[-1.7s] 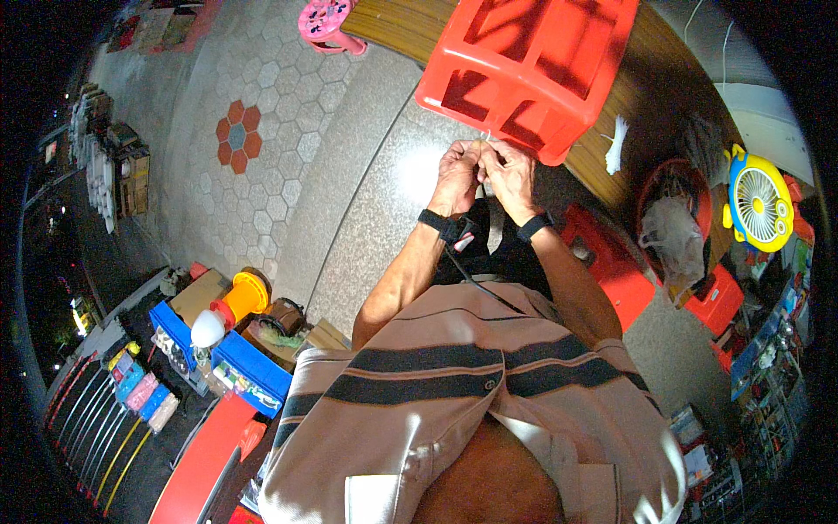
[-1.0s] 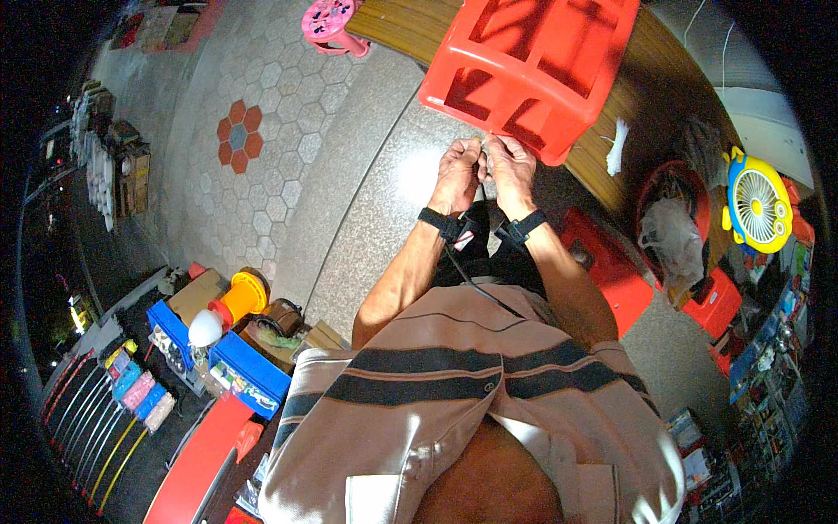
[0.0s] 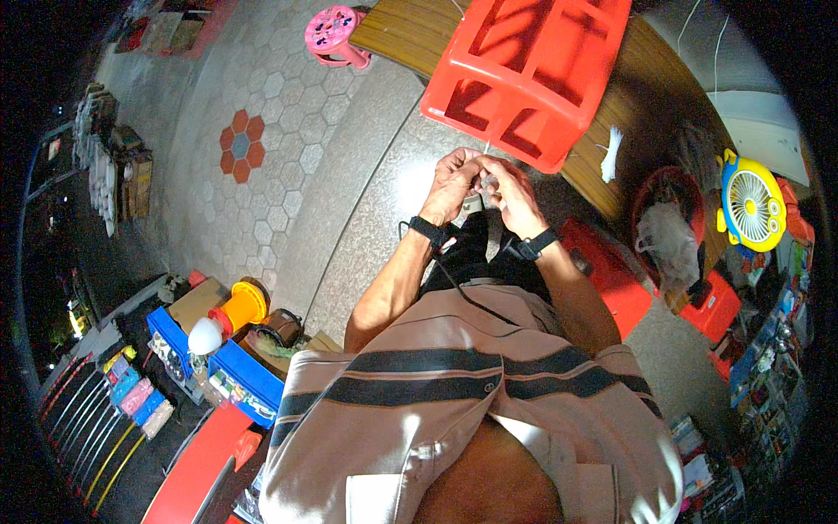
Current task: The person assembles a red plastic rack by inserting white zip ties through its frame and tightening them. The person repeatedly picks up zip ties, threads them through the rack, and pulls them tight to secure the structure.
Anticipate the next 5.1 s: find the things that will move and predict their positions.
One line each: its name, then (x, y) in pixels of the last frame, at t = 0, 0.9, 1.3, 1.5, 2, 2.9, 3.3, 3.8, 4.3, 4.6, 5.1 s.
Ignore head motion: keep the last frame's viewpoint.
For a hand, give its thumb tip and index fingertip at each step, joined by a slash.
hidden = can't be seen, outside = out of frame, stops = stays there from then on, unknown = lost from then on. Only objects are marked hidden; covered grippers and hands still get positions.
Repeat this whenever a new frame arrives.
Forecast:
left hand: (482, 161)/(485, 162) (480, 161)/(482, 164) (478, 164)/(480, 169) (480, 166)/(480, 171) (485, 160)/(480, 165) (485, 164)/(486, 166) (484, 162)/(485, 165) (483, 164)/(484, 168) (481, 174)/(482, 180) (487, 166)/(486, 171) (484, 167)/(484, 172)

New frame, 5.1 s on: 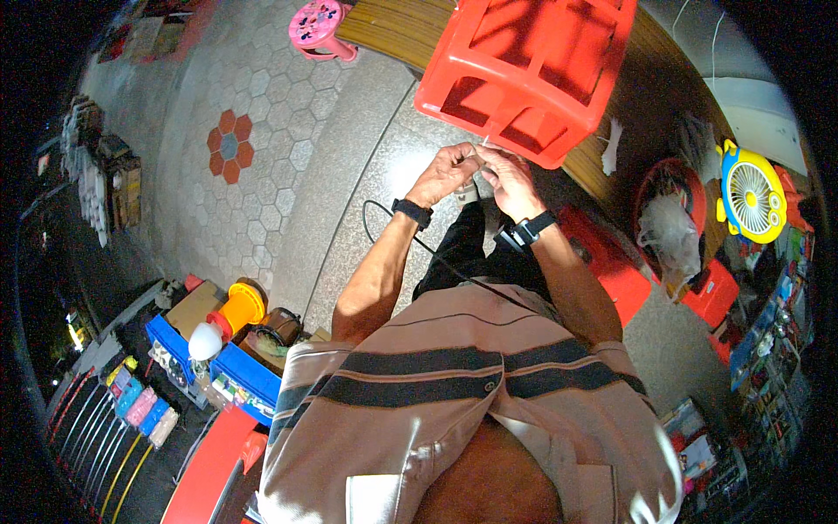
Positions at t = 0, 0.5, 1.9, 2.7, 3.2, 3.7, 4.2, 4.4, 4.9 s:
left hand: (482, 163)/(482, 167) (481, 166)/(483, 173) (484, 160)/(482, 167) (484, 154)/(485, 156) (479, 162)/(485, 158) (483, 163)/(488, 161) (489, 161)/(481, 172) (487, 146)/(483, 157) (482, 150)/(483, 154)
right hand: (484, 150)/(486, 145) (487, 145)/(491, 140) (496, 151)/(503, 135) (505, 152)/(507, 147) (485, 146)/(479, 145) (484, 143)/(478, 143) (499, 151)/(497, 147) (502, 147)/(510, 135) (500, 147)/(509, 135)

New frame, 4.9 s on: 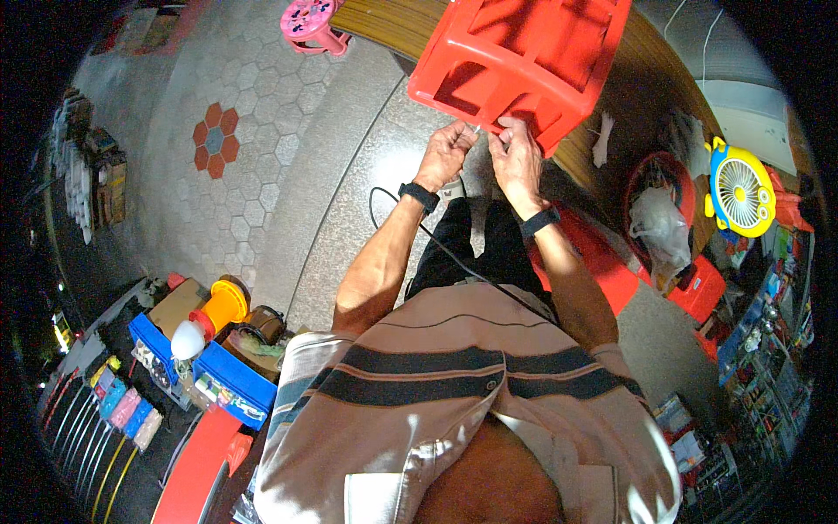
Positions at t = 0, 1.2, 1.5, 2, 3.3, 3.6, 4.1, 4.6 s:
red plastic rack: (520, 62) (524, 60) (521, 63) (516, 63) (520, 30) (512, 20) (516, 17) (527, 17)
left hand: (473, 140)/(474, 144) (480, 144)/(477, 149) (479, 137)/(481, 141) (481, 117)/(486, 124) (418, 111)/(418, 110) (489, 146)/(491, 146) (494, 129)/(491, 126) (445, 123)/(443, 122)
right hand: (492, 135)/(501, 125) (480, 131)/(482, 137) (491, 141)/(502, 124) (491, 137)/(495, 130) (551, 148)/(545, 146) (545, 127)/(543, 124) (533, 133)/(526, 137) (514, 149)/(505, 151)

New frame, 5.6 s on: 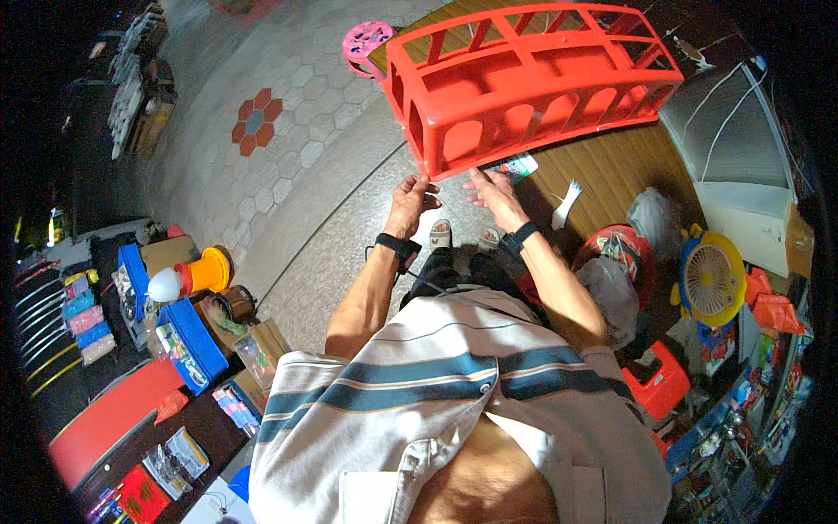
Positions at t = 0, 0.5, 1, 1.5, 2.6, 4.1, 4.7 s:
left hand: (425, 176)/(431, 181) (428, 178)/(432, 180) (424, 177)/(427, 181) (427, 177)/(428, 181) (423, 175)/(425, 181) (412, 198)/(412, 200) (465, 214)/(465, 216)
right hand: (473, 171)/(468, 177) (459, 162)/(459, 169) (514, 150)/(509, 151) (530, 141)/(524, 149) (533, 142)/(528, 146) (566, 186)/(567, 185) (559, 196)/(557, 194)

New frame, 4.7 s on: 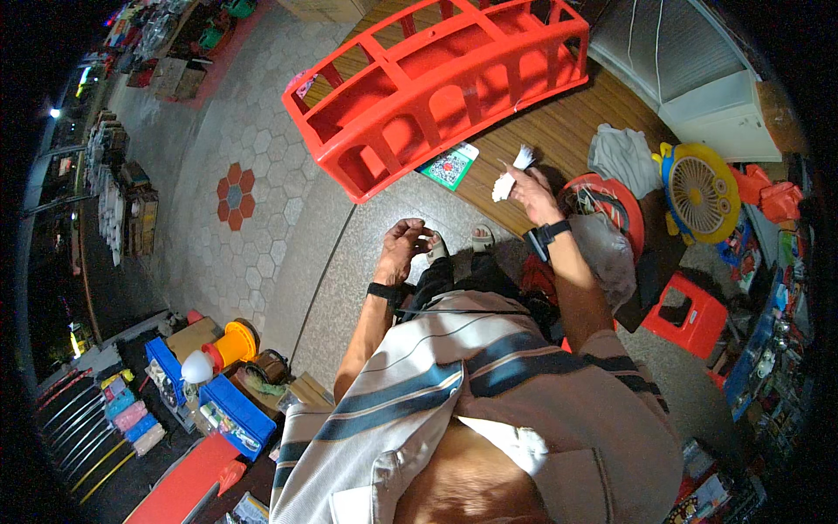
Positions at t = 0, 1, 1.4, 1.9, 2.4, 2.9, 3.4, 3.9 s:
bundle of white zip ties: (512, 174) (512, 184) (516, 189) (518, 189) (519, 189) (527, 160) stops
white zip tie: hidden hidden hidden hidden (501, 215) (483, 214) (464, 199) (465, 201)
left hand: (422, 223)/(425, 225) (495, 216)/(494, 218) (496, 215)/(499, 223) (497, 214)/(499, 220) (496, 218)/(498, 223) (475, 233)/(475, 234) (466, 223)/(465, 221) (458, 213)/(459, 213)
right hand: (510, 172)/(509, 170) (511, 176)/(511, 178) (515, 179)/(510, 180) (517, 178)/(510, 181) (518, 176)/(513, 181) (519, 160)/(525, 160) (485, 187)/(485, 180) (459, 179)/(454, 177)

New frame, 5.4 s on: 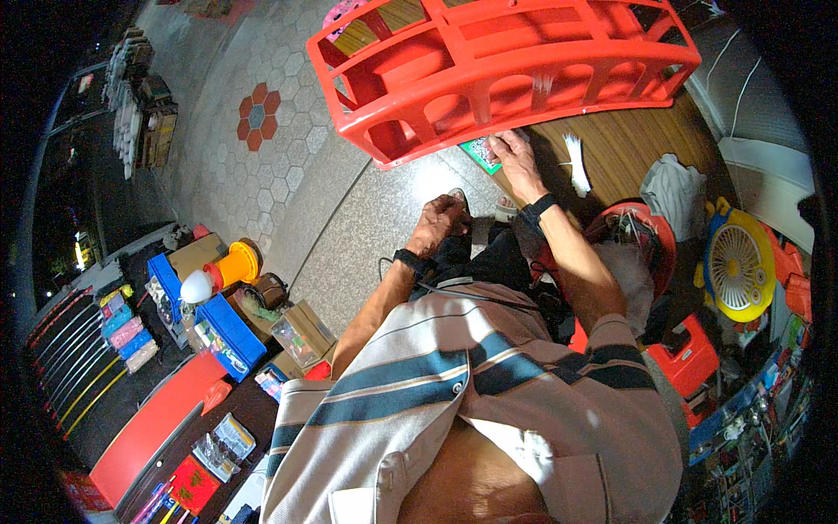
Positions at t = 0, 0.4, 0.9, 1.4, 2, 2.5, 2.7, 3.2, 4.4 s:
left hand: (460, 203)/(465, 210) (473, 152)/(480, 160) (483, 128)/(493, 130) (485, 133)/(494, 137) (490, 156)/(496, 161) (490, 154)/(495, 164) (494, 155)/(498, 164) (490, 141)/(494, 147) (491, 136)/(493, 145)
right hand: (492, 139)/(486, 139) (493, 133)/(488, 127) (498, 138)/(492, 132) (498, 147)/(491, 142) (499, 146)/(487, 153) (498, 149)/(487, 147) (496, 149)/(488, 148) (501, 147)/(497, 150) (505, 145)/(498, 153)

